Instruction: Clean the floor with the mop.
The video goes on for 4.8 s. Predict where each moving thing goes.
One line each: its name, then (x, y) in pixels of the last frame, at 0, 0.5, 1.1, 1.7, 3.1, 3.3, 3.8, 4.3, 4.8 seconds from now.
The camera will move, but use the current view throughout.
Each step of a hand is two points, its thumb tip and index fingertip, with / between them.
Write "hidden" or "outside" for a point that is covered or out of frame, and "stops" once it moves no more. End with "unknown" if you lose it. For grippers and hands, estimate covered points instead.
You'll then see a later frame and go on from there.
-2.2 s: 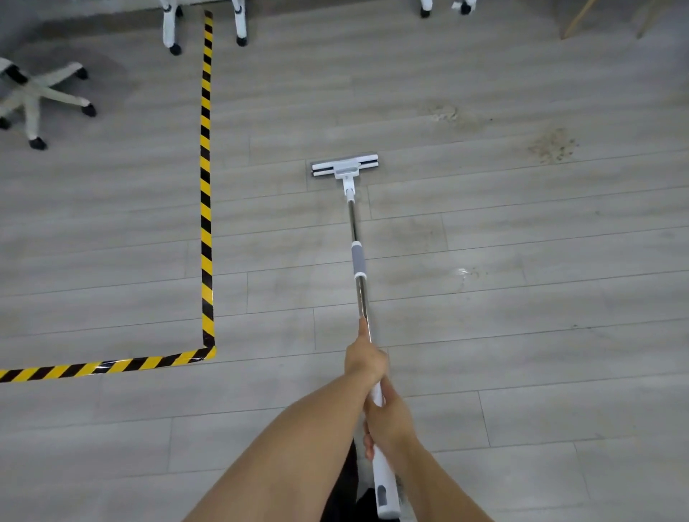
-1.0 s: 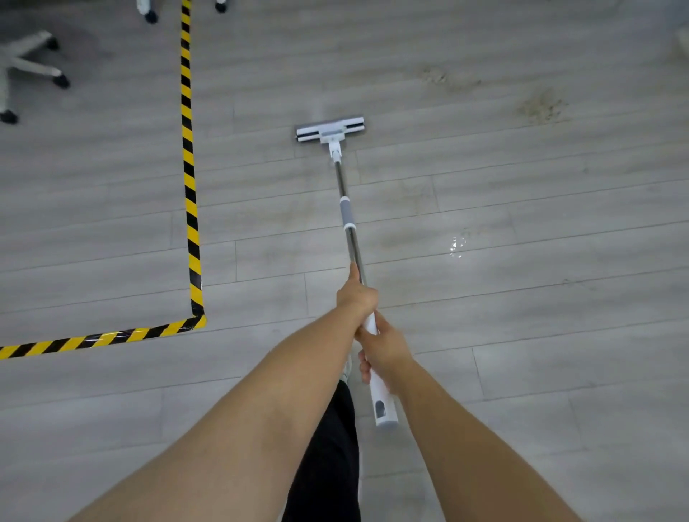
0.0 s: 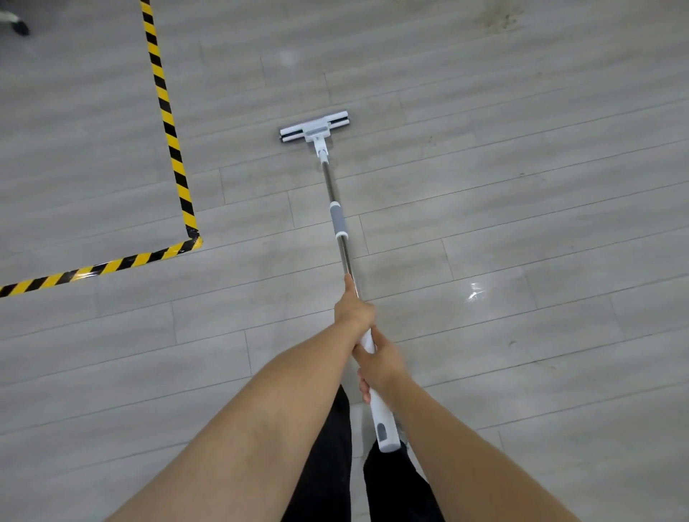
white sponge mop with metal pole: (338, 220) (299, 143) (312, 186) (405, 383) (495, 114) (524, 13) outside outside outside
left hand: (366, 312)/(344, 273) (327, 221)/(312, 192) (343, 264)/(336, 261) (444, 468)/(424, 447) (516, 222)/(531, 225) (531, 145)/(547, 146) outside outside outside
right hand: (354, 341)/(365, 321) (315, 240)/(314, 234) (325, 295)/(324, 305) outside (558, 288)/(561, 291) (564, 195)/(556, 202) outside outside outside

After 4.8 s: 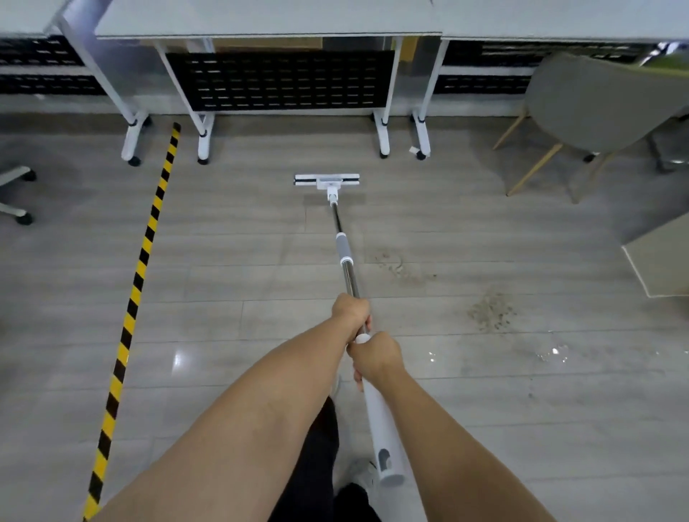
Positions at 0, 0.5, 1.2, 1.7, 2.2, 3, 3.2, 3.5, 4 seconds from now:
white sponge mop with metal pole: (343, 249) (331, 165) (339, 233) (360, 382) (340, 330) (349, 392) (360, 485) outside (344, 515)
left hand: (361, 312)/(366, 314) (340, 212)/(344, 212) (343, 284)/(339, 280) (374, 453)/(360, 425) (353, 397)/(342, 368) (364, 470)/(352, 454) outside outside outside
right hand: (355, 348)/(358, 355) (339, 226)/(336, 228) (338, 299)/(336, 311) (363, 499)/outside (343, 429)/(340, 450) outside outside outside outside

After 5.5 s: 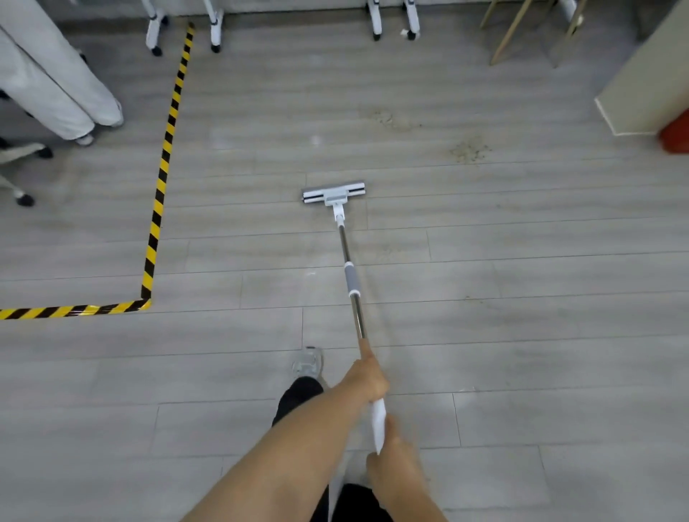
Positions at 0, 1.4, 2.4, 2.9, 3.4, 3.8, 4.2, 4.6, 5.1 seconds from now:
white sponge mop with metal pole: (352, 279) (320, 259) outside (311, 432) (310, 316) (340, 246) (365, 211) (377, 172) (408, 87)
left hand: (381, 381)/(362, 334) (339, 334)/(328, 298) outside (324, 519)/(312, 477) (326, 400)/(312, 367) (359, 319)/(344, 302) (388, 275)/(388, 275) (402, 227)/(404, 234) (430, 141)/(429, 147)
right hand: (379, 448)/(395, 404) (332, 399)/(335, 374) outside outside (306, 505)/(317, 452) (356, 387)/(357, 356) (398, 318)/(400, 318) (425, 257)/(426, 258) (460, 156)/(461, 158)

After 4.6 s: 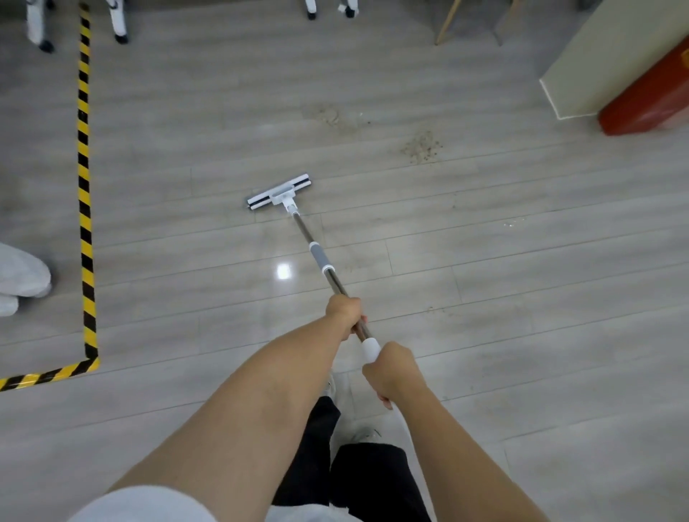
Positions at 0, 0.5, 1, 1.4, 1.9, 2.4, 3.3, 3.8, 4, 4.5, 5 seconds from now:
white sponge mop with metal pole: (320, 256) (343, 151) outside outside outside outside (390, 121) (362, 82) (353, 73) (362, 113) (421, 267)
left hand: (353, 306)/(357, 308) (374, 205)/(374, 207) (376, 55)/(376, 59) outside/(347, 3) (336, 4)/(337, 9) (344, 37)/(334, 26) (408, 177)/(389, 160) (376, 135)/(361, 121) (367, 123)/(355, 109) (378, 167)/(364, 150) (442, 331)/(421, 300)
right hand: (377, 368)/(378, 369) (404, 246)/(405, 245) (396, 77)/(400, 76) (352, 4)/(355, 11) (337, 5)/(337, 5) (344, 38)/(341, 43) (412, 193)/(408, 203) (377, 145)/(375, 151) (367, 133)/(365, 139) (379, 182)/(375, 187) (454, 371)/(446, 375)

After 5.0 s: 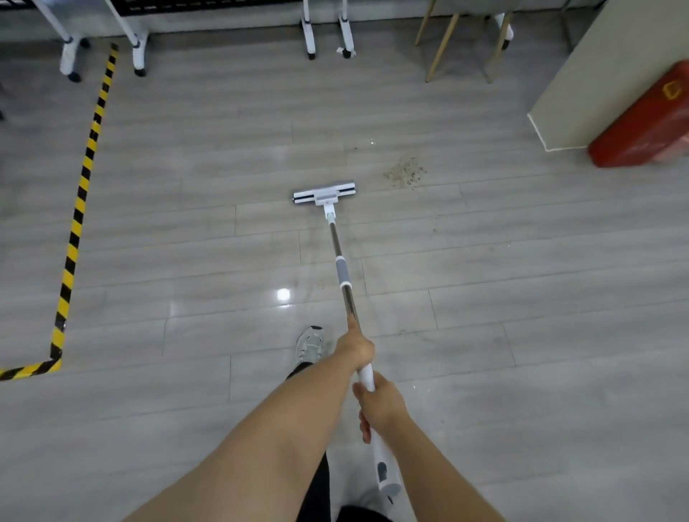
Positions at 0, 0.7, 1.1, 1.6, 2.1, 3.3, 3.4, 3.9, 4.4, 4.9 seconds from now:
white sponge mop with metal pole: (342, 272) (326, 243) (312, 219) (322, 328) outside (330, 454) (335, 480) outside outside outside
left hand: (365, 345)/(350, 311) (343, 309)/(329, 282) (324, 277)/(315, 253) (339, 390)/(326, 354) outside outside/(334, 477) outside/(337, 503) outside outside outside
right hand: (362, 386)/(355, 391) (335, 345)/(330, 348) (314, 306)/(311, 311) (329, 442)/(325, 445) outside outside outside outside outside outside

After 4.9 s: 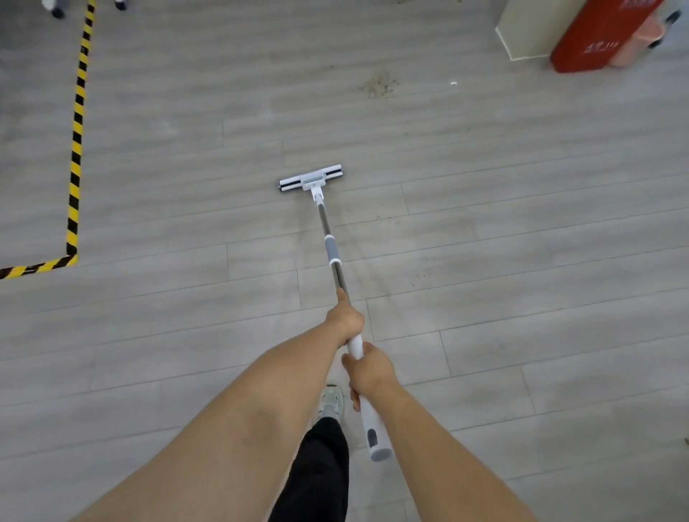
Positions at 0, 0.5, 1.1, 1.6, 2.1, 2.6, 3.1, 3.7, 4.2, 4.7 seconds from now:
white sponge mop with metal pole: (333, 250) (324, 189) (361, 195) (391, 104) outside outside outside outside outside outside
left hand: (354, 315)/(337, 286) (352, 252)/(332, 227) (379, 249)/(386, 251) (404, 174)/(411, 176) (388, 54)/(393, 55) outside outside outside outside (389, 3)/(385, 15)
right hand: (348, 356)/(346, 356) (347, 278)/(350, 284) (393, 291)/(399, 292) (420, 213)/(422, 221) (400, 64)/(400, 74) outside outside outside outside (391, 2)/(393, 6)

